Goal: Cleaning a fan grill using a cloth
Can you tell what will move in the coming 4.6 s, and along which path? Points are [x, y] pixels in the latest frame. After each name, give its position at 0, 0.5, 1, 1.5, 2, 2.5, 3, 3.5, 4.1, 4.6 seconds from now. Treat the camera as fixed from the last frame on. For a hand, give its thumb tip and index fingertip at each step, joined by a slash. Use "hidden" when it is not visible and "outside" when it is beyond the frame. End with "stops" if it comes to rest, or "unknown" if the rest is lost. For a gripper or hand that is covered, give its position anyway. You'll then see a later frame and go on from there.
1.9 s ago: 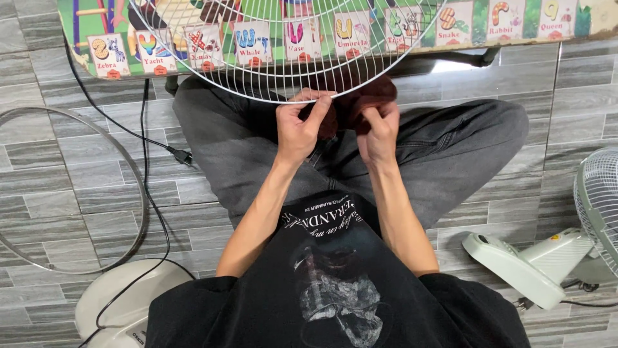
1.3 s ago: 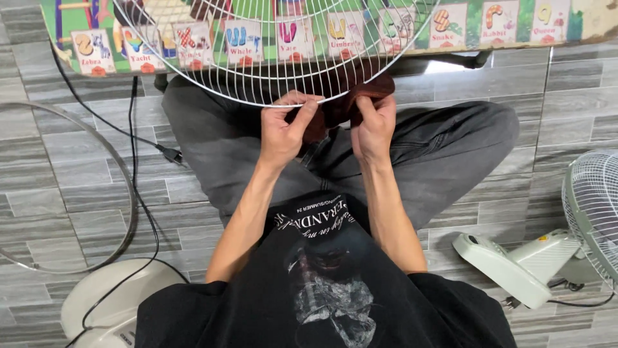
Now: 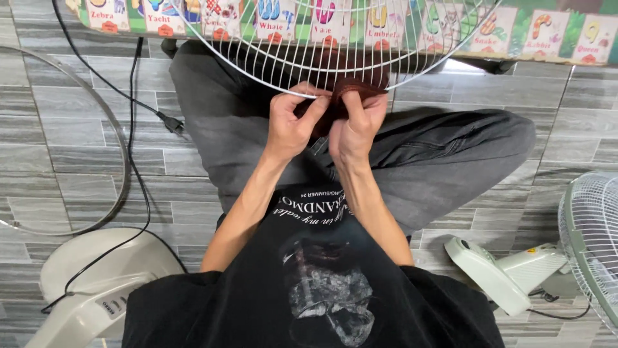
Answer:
left hand: [328, 99]/[331, 99] [329, 97]/[332, 97] [329, 94]/[330, 95] [327, 94]/[329, 98] [325, 95]/[328, 98] [325, 94]/[330, 93] [320, 94]/[323, 95] stops
right hand: [343, 87]/[362, 76] [346, 89]/[364, 77] [329, 98]/[377, 71] [338, 91]/[364, 75] [330, 88]/[375, 66] [334, 88]/[371, 65] [329, 97]/[372, 71] [327, 88]/[374, 63] [329, 78]/[360, 60] [316, 99]/[357, 76]

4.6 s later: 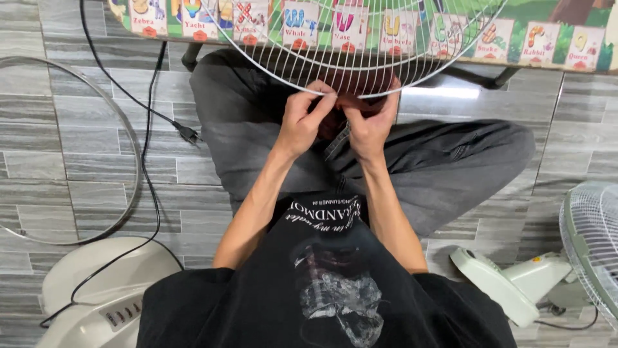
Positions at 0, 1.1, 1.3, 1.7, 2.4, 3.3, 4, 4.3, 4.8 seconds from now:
white wire fan grill: [350, 37] [345, 38] [345, 35] [345, 34] [345, 36] [342, 33] [337, 31] [338, 26] outside
dark reddish-brown cloth: [359, 91] [370, 101] [372, 97] [375, 86] [375, 96] [377, 86] [378, 82] [379, 96] [385, 88]
left hand: [333, 96]/[338, 105] [352, 96]/[358, 98] [353, 97]/[355, 104] [354, 96]/[353, 105] [355, 96]/[353, 103] [356, 95]/[354, 104] [350, 97]/[351, 100] [352, 96]/[351, 108] [356, 99]/[355, 112]
right hand: [333, 101]/[371, 80] [363, 104]/[367, 102] [369, 97]/[370, 99] [373, 79]/[389, 68] [361, 96]/[399, 74] [376, 84]/[400, 64] [377, 81]/[401, 52] [368, 99]/[398, 76] [384, 82]/[408, 64]

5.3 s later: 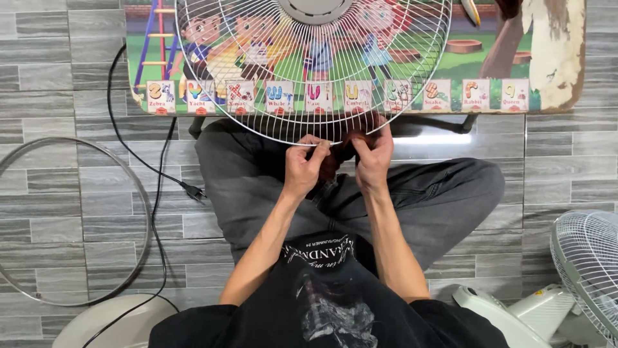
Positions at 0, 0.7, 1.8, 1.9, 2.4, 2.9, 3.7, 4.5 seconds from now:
white wire fan grill: [314, 54] [307, 47] [306, 63] [305, 67] [304, 66] [306, 70] [303, 70] [309, 72]
dark reddish-brown cloth: [350, 137] [350, 133] [344, 150] [346, 150] [342, 136] [348, 137] [350, 135] [333, 144]
left hand: [327, 145]/[328, 155] [324, 147]/[326, 159] [324, 145]/[325, 154] [324, 145]/[325, 154] [323, 144]/[323, 153] [324, 144]/[326, 153] [322, 144]/[325, 151] [315, 148]/[317, 138]
right hand: [348, 138]/[370, 117] [346, 124]/[366, 114] [355, 142]/[358, 137] [355, 140]/[358, 137] [357, 125]/[358, 124] [358, 132]/[365, 120] [351, 134]/[364, 117] [327, 146]/[342, 130]

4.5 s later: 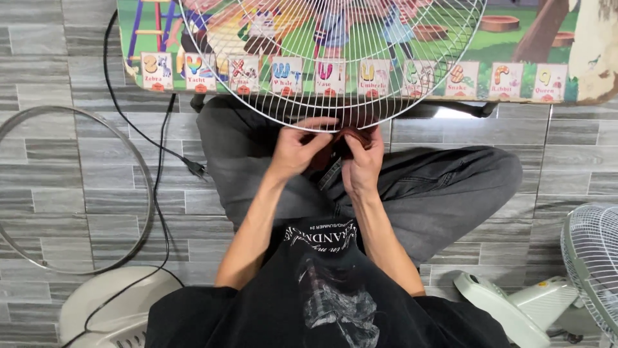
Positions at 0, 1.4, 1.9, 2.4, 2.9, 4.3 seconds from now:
dark reddish-brown cloth: [350, 133] [356, 130] [358, 116] [360, 129] [360, 129] [364, 125]
left hand: [331, 137]/[333, 125] [338, 132]/[340, 133] stops
right hand: [344, 135]/[361, 119] [347, 130]/[376, 113] [359, 114]/[378, 98] [357, 125]/[384, 106] [356, 127]/[385, 109] [366, 117]/[381, 102]

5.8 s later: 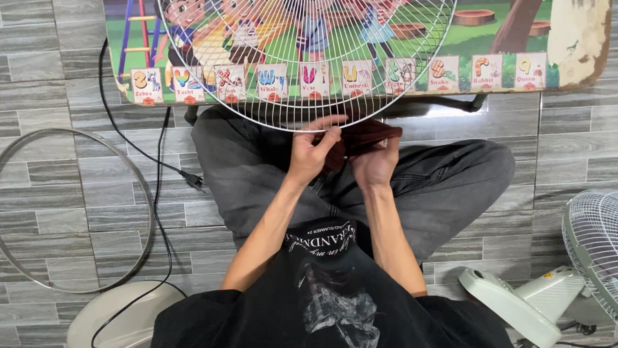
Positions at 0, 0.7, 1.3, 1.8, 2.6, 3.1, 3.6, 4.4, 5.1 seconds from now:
dark reddish-brown cloth: [363, 137] [355, 117] [355, 125] [359, 123] [363, 125] [359, 113] [361, 126] [359, 127] [361, 111]
right hand: [398, 128]/[372, 127] [362, 108]/[368, 101] [354, 123]/[374, 102] [355, 121]/[375, 103] [355, 125]/[380, 111] [354, 110]/[370, 95] [359, 127]/[381, 106] [362, 125]/[386, 103] [362, 101]/[378, 93]

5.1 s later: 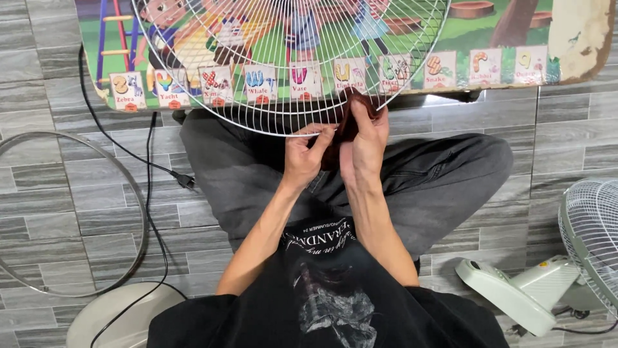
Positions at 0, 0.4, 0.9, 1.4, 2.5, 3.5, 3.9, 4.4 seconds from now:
white wire fan grill: [293, 53] [295, 52] [291, 57] [290, 60] [304, 69] [304, 67] [305, 68] [304, 73]
dark reddish-brown cloth: [351, 112] [355, 128] [350, 112] [352, 135] [337, 137] [336, 136] [332, 126] [340, 131]
left hand: [335, 130]/[340, 131] [336, 130]/[338, 133] [333, 128]/[337, 132] [323, 136]/[327, 135] [318, 139]/[321, 135] stops
right hand: [352, 102]/[368, 93] [353, 128]/[377, 106] [348, 101]/[364, 93] [375, 124]/[365, 127] [331, 137]/[341, 125] [336, 130]/[348, 117] [337, 113]/[348, 101] [335, 130]/[363, 109]

